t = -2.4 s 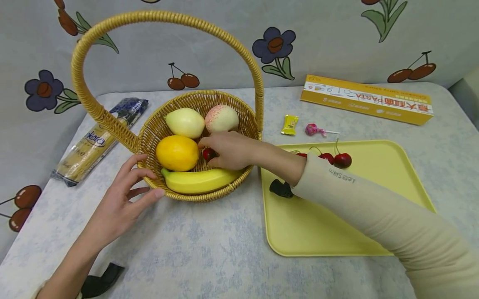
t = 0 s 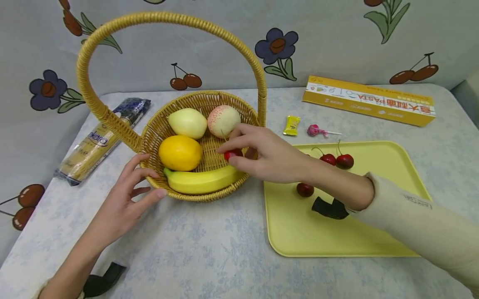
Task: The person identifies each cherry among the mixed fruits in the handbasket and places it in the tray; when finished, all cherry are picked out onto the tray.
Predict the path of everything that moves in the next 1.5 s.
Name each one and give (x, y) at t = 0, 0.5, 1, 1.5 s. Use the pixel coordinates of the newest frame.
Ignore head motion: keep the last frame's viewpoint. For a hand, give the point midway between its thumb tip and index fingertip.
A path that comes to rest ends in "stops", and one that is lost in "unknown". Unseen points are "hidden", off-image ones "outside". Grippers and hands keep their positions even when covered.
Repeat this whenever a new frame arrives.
bright red cherry: (233, 155) (278, 167) (317, 172) (339, 179)
right hand: (227, 158) (276, 169) (315, 178) (340, 185)

